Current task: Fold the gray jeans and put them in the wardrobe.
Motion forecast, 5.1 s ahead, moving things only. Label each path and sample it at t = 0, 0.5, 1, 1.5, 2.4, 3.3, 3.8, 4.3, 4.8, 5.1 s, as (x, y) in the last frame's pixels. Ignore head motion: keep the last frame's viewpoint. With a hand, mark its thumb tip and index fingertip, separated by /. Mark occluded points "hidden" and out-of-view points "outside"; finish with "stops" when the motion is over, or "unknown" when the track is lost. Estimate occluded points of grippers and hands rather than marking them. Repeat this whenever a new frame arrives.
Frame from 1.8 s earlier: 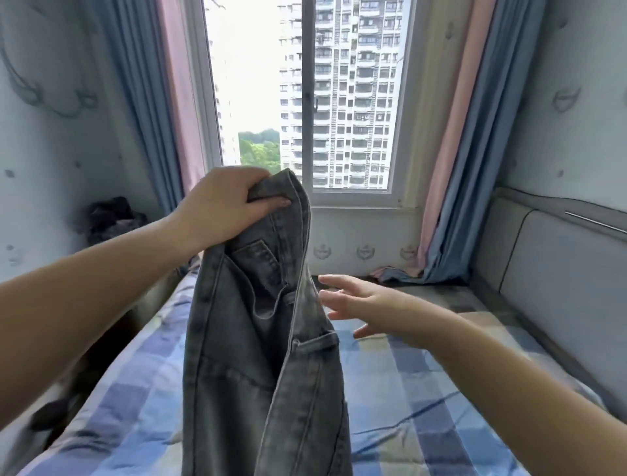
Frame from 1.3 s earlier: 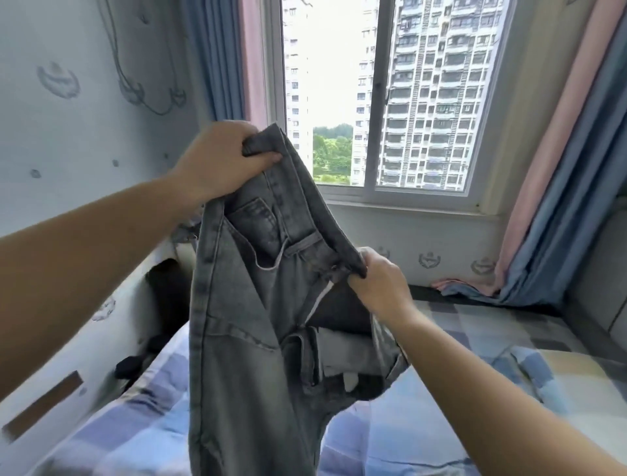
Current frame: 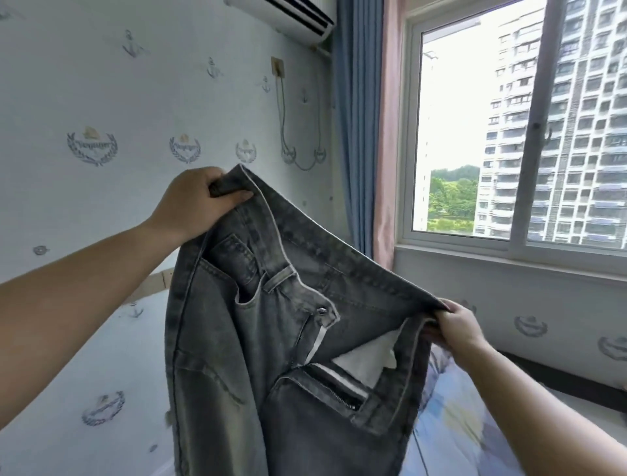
gray jeans: (279, 383) (406, 340) outside outside outside outside outside outside outside outside
left hand: (250, 191)/(222, 203) (318, 144)/(295, 153) (536, 185)/(531, 190) (423, 325)/(416, 339) (236, 436)/(230, 441) (272, 446)/(276, 442) outside outside outside outside
right hand: (435, 317)/(421, 305) (615, 153)/(616, 127) outside outside (318, 372)/(316, 368) (287, 466)/(289, 459) outside outside outside outside

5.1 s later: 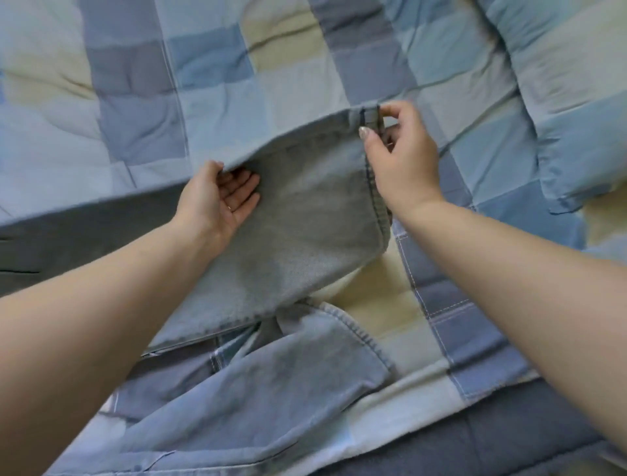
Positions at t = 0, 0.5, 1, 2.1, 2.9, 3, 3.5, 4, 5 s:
gray jeans: (211, 275) (140, 310) (159, 306) (117, 321) (244, 348) (252, 356) (154, 333) (154, 333) (80, 386)
left hand: (226, 163)/(235, 169) (261, 277)/(263, 283) (281, 315)/(272, 316) (419, 421)/(424, 404) (425, 275)/(417, 276) (414, 284)/(415, 267) (287, 389)/(290, 376) outside outside
right hand: (365, 126)/(373, 114) (347, 234)/(365, 219) (355, 352)/(367, 338) (457, 421)/(436, 395) (484, 387)/(483, 389) (475, 389)/(477, 392) (487, 467)/(473, 468) outside outside

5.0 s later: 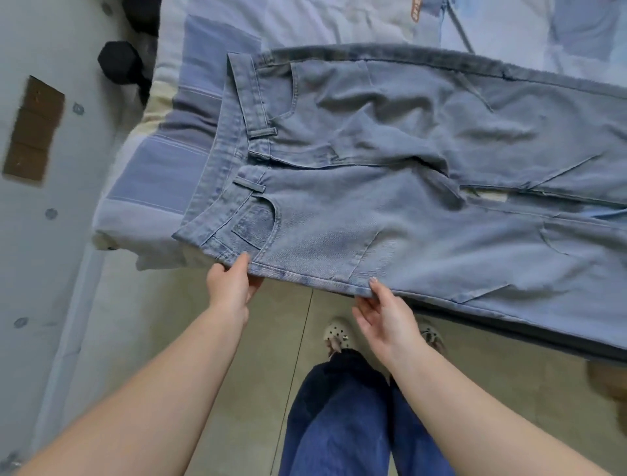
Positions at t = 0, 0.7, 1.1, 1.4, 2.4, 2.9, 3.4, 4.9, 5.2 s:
gray jeans: (421, 196) (412, 140) (408, 135) (401, 143) (501, 131) (566, 176) outside (574, 139) (580, 156)
left hand: (248, 256)/(243, 259) (258, 58)/(259, 63) (280, 50)/(281, 53) (282, 61)/(286, 62) (538, 229)/(545, 227) (611, 286)/(608, 292) outside (589, 202)/(602, 197) (587, 219)/(602, 214)
right hand: (367, 281)/(365, 283) (452, 50)/(443, 63) (416, 16)/(409, 26) (384, 59)/(380, 53) outside/(624, 259) outside outside outside outside

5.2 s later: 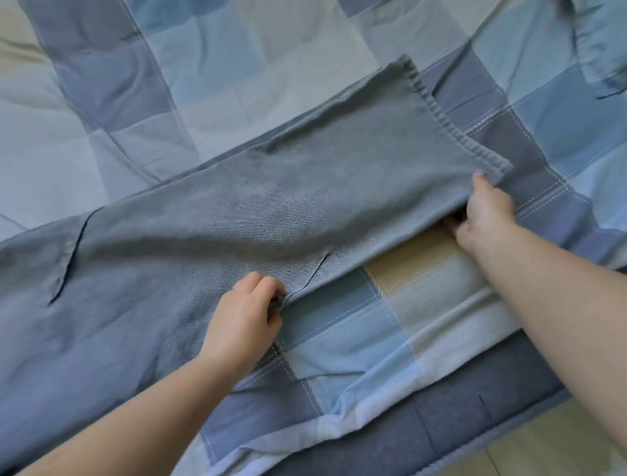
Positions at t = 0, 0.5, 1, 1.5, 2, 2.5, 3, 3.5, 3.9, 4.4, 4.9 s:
gray jeans: (186, 260) (166, 277) (95, 313) (36, 356) (27, 358) (16, 358) (40, 366) (51, 364) outside outside (204, 249)
left hand: (268, 316)/(279, 297) (172, 385)/(164, 366) outside outside outside outside outside outside outside outside (184, 342)/(238, 364)
right hand: (472, 171)/(457, 179) (227, 326)/(232, 328) (78, 436)/(85, 445) outside outside outside outside outside outside outside (333, 136)/(300, 110)

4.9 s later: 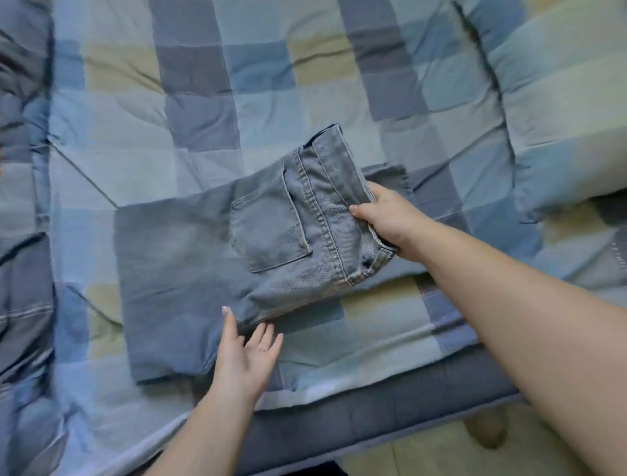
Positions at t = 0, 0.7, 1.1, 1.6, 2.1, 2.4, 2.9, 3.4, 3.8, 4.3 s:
gray jeans: (255, 250) (283, 252) (286, 248) (286, 248) (289, 259) (295, 245) (337, 218) (360, 220) (364, 225) (363, 274)
left hand: (228, 302)/(245, 332) (342, 320)/(344, 331) (318, 248)/(307, 215) (174, 275)/(141, 255) (186, 294)/(192, 287) (231, 265)/(228, 243) (390, 205)/(386, 186) (459, 209)/(445, 185) (327, 245)/(301, 243) (372, 330)/(365, 325)
right hand: (350, 212)/(337, 195) (410, 219)/(412, 203) (329, 233)/(335, 204) (271, 223)/(282, 199) (284, 299)/(298, 283) (243, 325)/(279, 279) (375, 252)/(401, 208) (462, 254)/(463, 238) (392, 285)/(387, 306) (420, 307)/(422, 301)

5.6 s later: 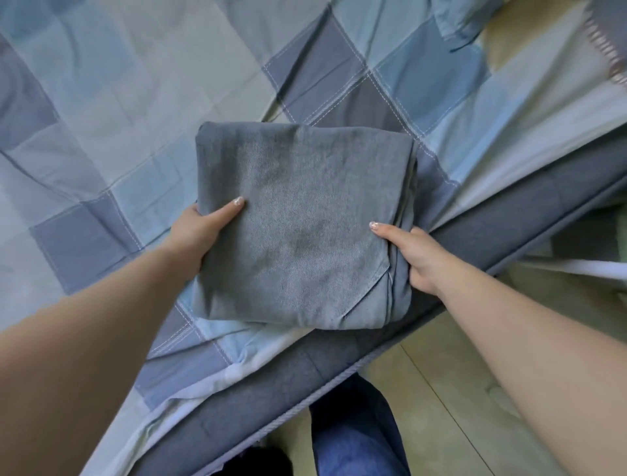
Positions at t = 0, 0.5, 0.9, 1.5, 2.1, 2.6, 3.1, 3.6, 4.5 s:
gray jeans: (306, 226) outside hidden hidden hidden hidden hidden hidden hidden
left hand: (242, 195)/(233, 208) outside/(163, 449) unknown
right hand: (367, 226)/(368, 224) outside unknown

